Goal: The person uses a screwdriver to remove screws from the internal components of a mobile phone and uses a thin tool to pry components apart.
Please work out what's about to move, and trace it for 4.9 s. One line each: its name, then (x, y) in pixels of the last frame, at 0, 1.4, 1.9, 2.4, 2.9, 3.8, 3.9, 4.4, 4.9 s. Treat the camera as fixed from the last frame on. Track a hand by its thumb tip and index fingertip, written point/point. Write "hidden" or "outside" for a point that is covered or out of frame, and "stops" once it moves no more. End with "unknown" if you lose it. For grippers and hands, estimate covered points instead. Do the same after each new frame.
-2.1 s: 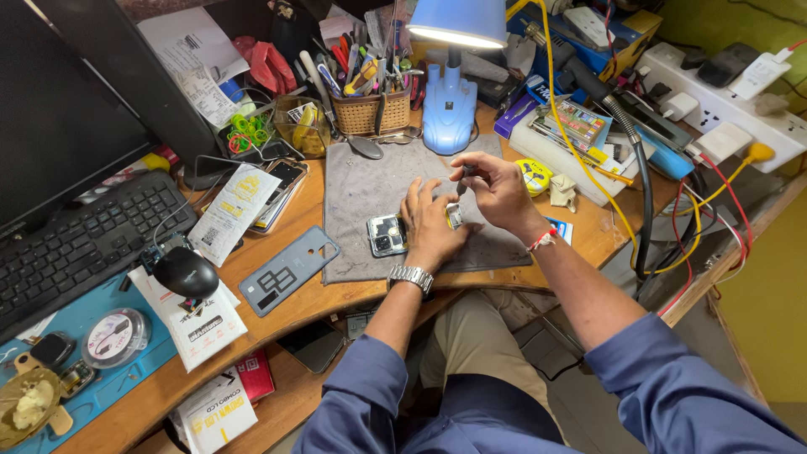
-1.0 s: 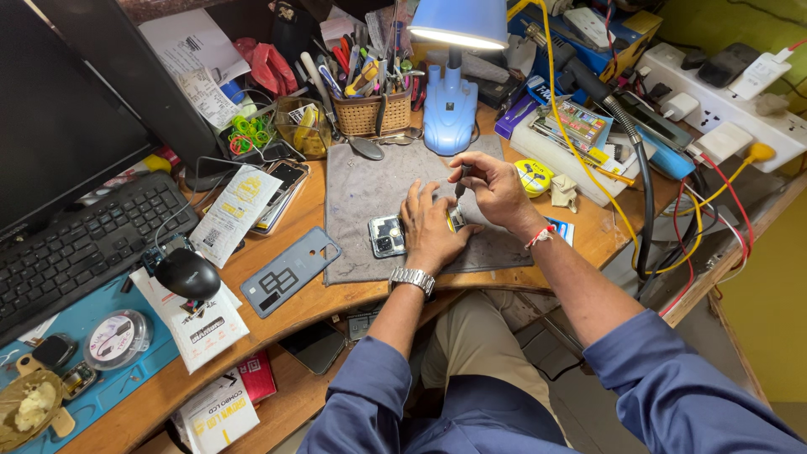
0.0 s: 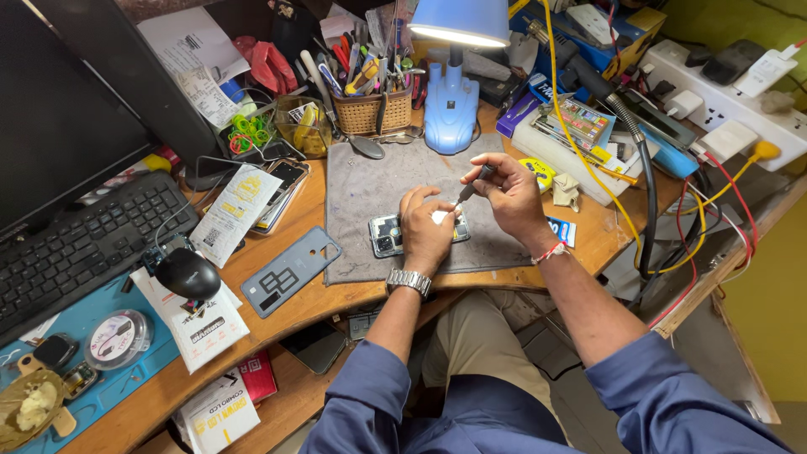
left hand: (457, 213)/(452, 212) (470, 214)/(456, 207) (474, 219)/(458, 206) (473, 219)/(457, 206) (470, 220)/(454, 205) (453, 209)/(450, 209) (452, 208)/(449, 209) (453, 208)/(451, 207) (466, 220)/(453, 211)
right hand: (475, 182)/(474, 164) (472, 177)/(468, 162) (472, 180)/(466, 167) (469, 181)/(461, 168) (468, 183)/(464, 165) (479, 173)/(478, 157) (479, 173)/(476, 157) (463, 179)/(456, 168) (462, 179)/(457, 170)

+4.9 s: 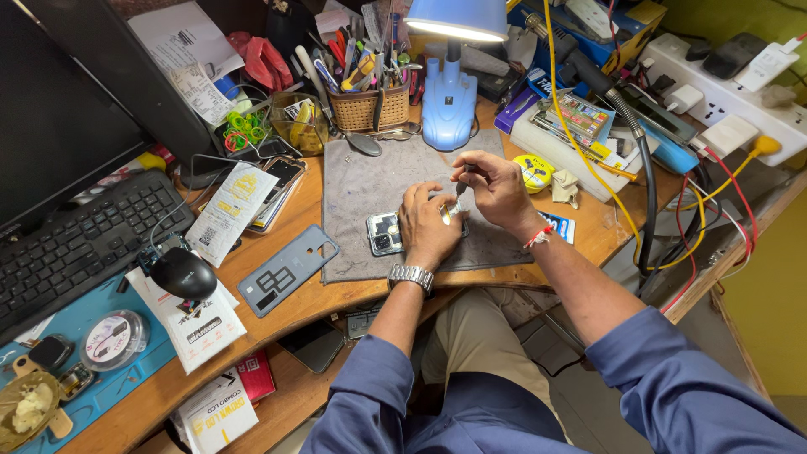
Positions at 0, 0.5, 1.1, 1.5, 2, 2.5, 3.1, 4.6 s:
right hand: (463, 174)/(458, 164) (467, 187)/(464, 184) (467, 192)/(460, 190) (462, 194)/(457, 180) (471, 186)/(464, 171) (479, 181)/(472, 163) (467, 176)/(460, 164) (462, 177)/(451, 158)

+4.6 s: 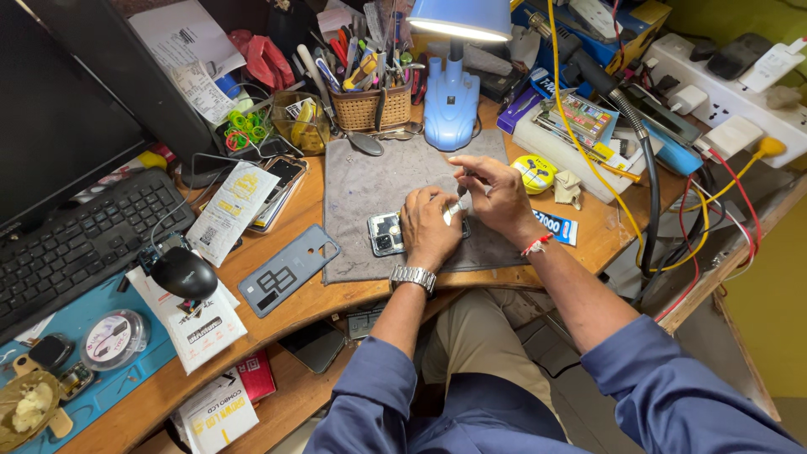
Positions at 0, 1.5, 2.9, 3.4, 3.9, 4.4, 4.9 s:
small dark precision screwdriver: (463, 188) (485, 187) stops
right hand: (465, 178)/(454, 159) (498, 178)/(502, 160) (496, 177)/(501, 160) (491, 169)/(501, 154) stops

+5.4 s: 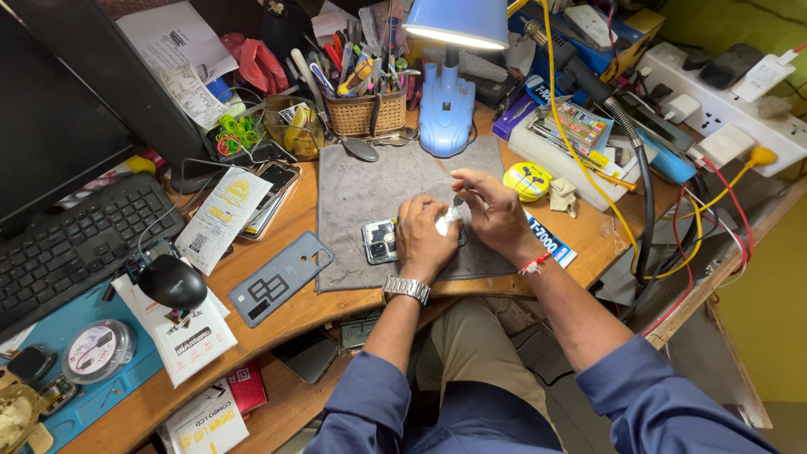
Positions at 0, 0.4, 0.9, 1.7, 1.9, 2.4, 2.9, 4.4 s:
small dark precision screwdriver: (459, 198) (461, 195) (453, 196) (536, 191) (513, 184) (435, 203) (434, 197) (452, 206)
opened smartphone with exposed internals: (412, 237) (413, 237) (414, 237) (479, 222) (463, 217) (397, 240) stops
left hand: (458, 223)/(446, 211) (458, 223)/(440, 197) (459, 226)/(439, 194) (525, 220)/(511, 189) (510, 220)/(493, 184) (423, 220)/(411, 198) (324, 172)/(325, 165) (423, 240)/(424, 234)
right hand: (461, 193)/(455, 174) (460, 181)/(457, 164) (453, 183)/(439, 163) (547, 178)/(543, 163) (521, 170)/(513, 153) (438, 189)/(425, 174) (436, 184)/(425, 163) (461, 191)/(461, 173)

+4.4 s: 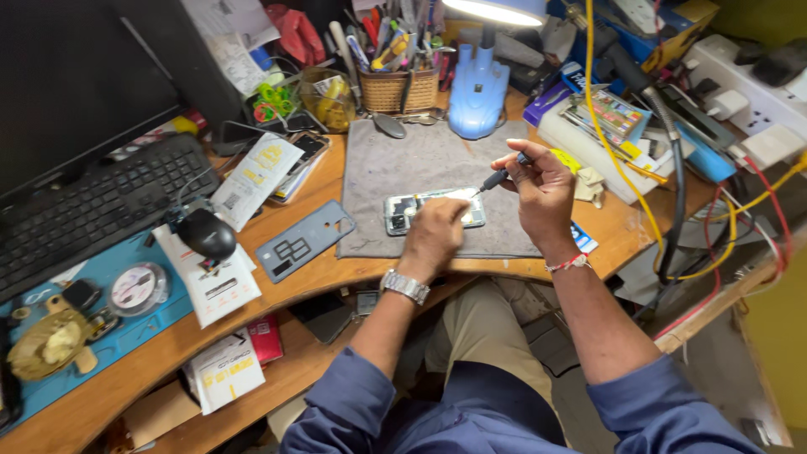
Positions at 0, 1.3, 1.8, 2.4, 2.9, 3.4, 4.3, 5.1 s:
small dark precision screwdriver: (497, 178) (496, 194) (495, 200) (490, 203) (486, 203) stops
left hand: (462, 212)/(465, 206) (478, 213)/(470, 213) (483, 219)/(479, 216) (493, 243)/(476, 222) (492, 243)/(475, 222) (491, 242)/(471, 208) (489, 237)/(467, 205) (413, 183)/(401, 177)
right hand: (508, 163)/(510, 145) (504, 178)/(504, 163) (500, 190)/(495, 178) (495, 191)/(489, 185) (491, 191)/(482, 184) (493, 197)/(482, 178) (483, 194)/(479, 170) (486, 197)/(480, 180)

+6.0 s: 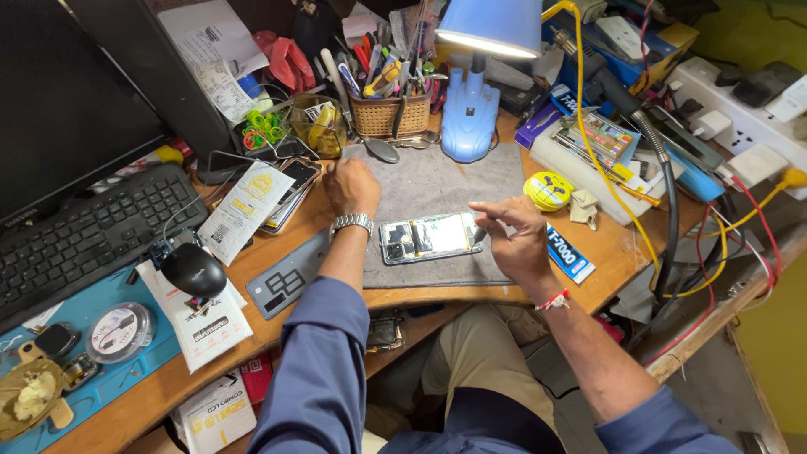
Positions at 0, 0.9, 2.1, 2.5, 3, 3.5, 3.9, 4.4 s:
small dark precision screwdriver: (482, 232) (501, 204) (489, 216) stops
left hand: (368, 166)/(362, 169) (479, 228)/(475, 227) (496, 249)/(479, 230) (392, 185)/(384, 180) (367, 162)/(361, 165) (365, 161)/(362, 164) (451, 205)/(446, 211) (457, 218)/(450, 221)
right hand: (484, 222)/(473, 205) (507, 190)/(506, 175) (490, 208)/(486, 190) (490, 201)/(484, 182) (488, 197)/(484, 179) (484, 198)/(485, 183) (487, 196)/(482, 177) (484, 203)/(479, 183)

